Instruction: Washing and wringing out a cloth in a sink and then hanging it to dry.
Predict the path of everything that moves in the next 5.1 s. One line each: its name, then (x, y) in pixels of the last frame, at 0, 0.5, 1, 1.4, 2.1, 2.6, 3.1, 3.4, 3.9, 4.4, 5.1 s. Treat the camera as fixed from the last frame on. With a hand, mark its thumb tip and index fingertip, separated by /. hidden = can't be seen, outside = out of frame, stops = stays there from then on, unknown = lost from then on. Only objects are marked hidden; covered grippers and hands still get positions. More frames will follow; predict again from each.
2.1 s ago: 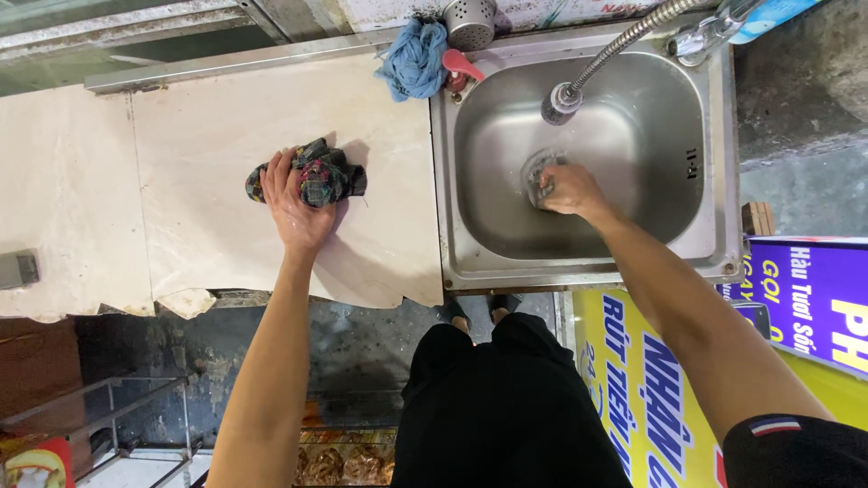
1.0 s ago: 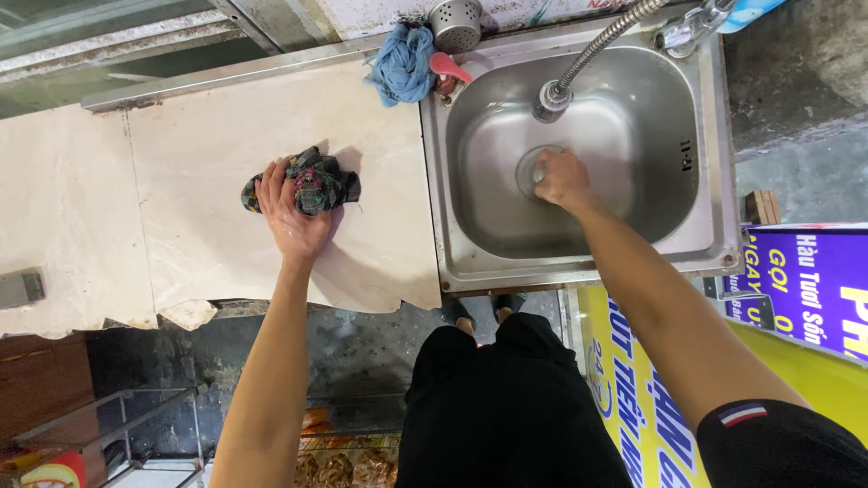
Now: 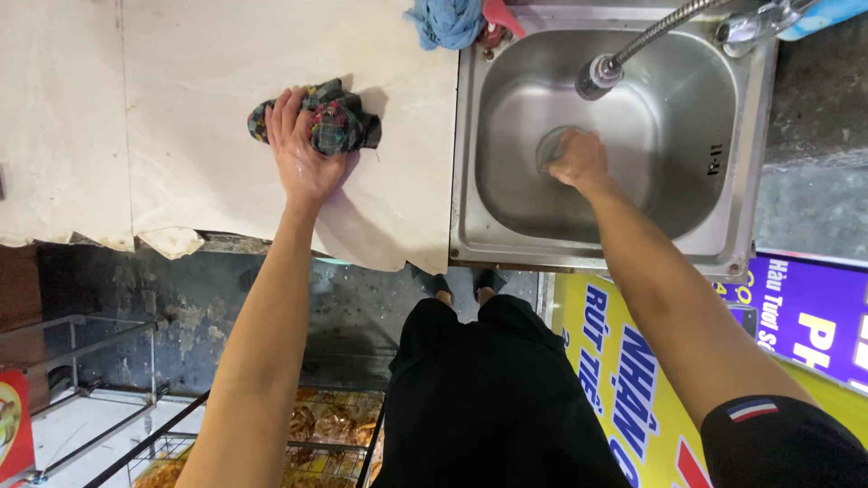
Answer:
round metal sink strainer: (555, 150) (555, 155) (555, 164) (567, 184) (608, 138) (629, 55) outside hidden hidden hidden hidden
dark checkered cloth with magenta stripe: (353, 125) (352, 125) (347, 124) (348, 126) (350, 125) (347, 119) (340, 124) (343, 118) (335, 52) (292, 117) (13, 351)
dark checkered cloth with green and magenta stripes: (325, 125) (325, 123) (320, 123) (321, 125) (323, 123) (320, 118) (312, 123) (315, 115) (293, 21) (199, 112) outside
left hand: (342, 138)/(320, 110) (343, 142)/(317, 108) (341, 143)/(314, 110) (337, 139)/(314, 106) (341, 140)/(317, 105) (342, 139)/(313, 103) (338, 142)/(307, 106) (338, 138)/(305, 103) (323, 31)/(305, 37) (252, 103)/(256, 114) (14, 382)/(22, 372)
right hand: (551, 169)/(565, 142) (551, 172)/(564, 149) (555, 180)/(562, 170) (566, 195)/(563, 185) (609, 155)/(606, 131) (637, 58)/(645, 41) outside (641, 61)/(636, 50) (655, 109)/(640, 88) (369, 203)/(347, 133) (33, 339)/(47, 344)

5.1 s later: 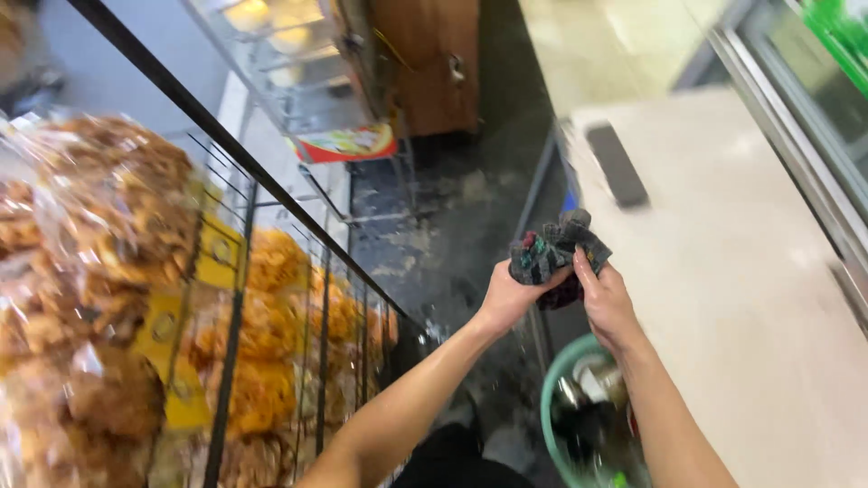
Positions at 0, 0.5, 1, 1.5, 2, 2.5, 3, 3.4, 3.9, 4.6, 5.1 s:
dark checkered cloth with magenta stripe: (572, 251) (535, 110) (574, 12) (645, 14) (654, 28) outside outside outside outside outside outside
dark checkered cloth with green and magenta stripes: (536, 258) (472, 113) (487, 33) (607, 27) (624, 8) outside outside outside outside outside hidden
left hand: (562, 273)/(558, 264) (496, 118)/(477, 101) outside/(493, 13) outside/(621, 5) outside outside outside outside outside outside outside
right hand: (581, 258)/(566, 257) (554, 83)/(533, 84) outside outside/(651, 12) outside/(658, 10) outside outside outside outside outside outside

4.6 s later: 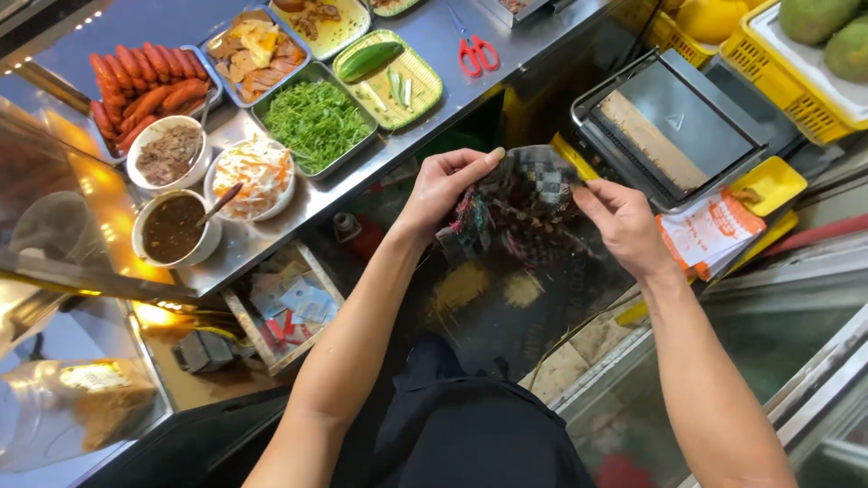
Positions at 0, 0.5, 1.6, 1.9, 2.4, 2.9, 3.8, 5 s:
dark checkered cloth with magenta stripe: (532, 203) (524, 326) (586, 428) (625, 335) (608, 313) (592, 328) (478, 344) hidden
dark checkered cloth with green and magenta stripes: (464, 226) hidden hidden hidden hidden hidden (271, 403) outside
left hand: (493, 156)/(498, 170) (586, 320)/(594, 312) (584, 343)/(593, 337) (567, 274)/(577, 272) (532, 258)/(538, 261) (502, 265)/(504, 252) (283, 377)/(289, 369) outside
right hand: (572, 196)/(560, 197) (568, 339)/(595, 293) outside (625, 428)/(638, 430) (572, 388)/(582, 393) (564, 353)/(588, 351) (431, 285)/(455, 261) outside

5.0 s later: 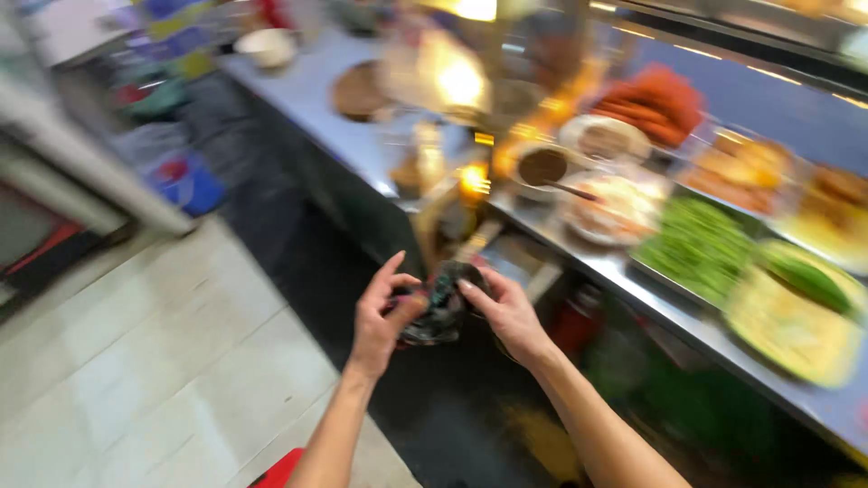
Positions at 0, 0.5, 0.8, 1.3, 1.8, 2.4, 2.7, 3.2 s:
dark checkered cloth with green and magenta stripes: (437, 306) (531, 216) (530, 112) (593, 49) (537, 0) outside outside outside
left hand: (417, 303)/(406, 264) (525, 229)/(523, 221) (515, 124)/(513, 127) (580, 9)/(579, 25) outside outside outside outside
right hand: (457, 292)/(443, 282) (531, 180)/(526, 181) (544, 81)/(537, 79) (601, 18)/(590, 22) outside outside outside outside

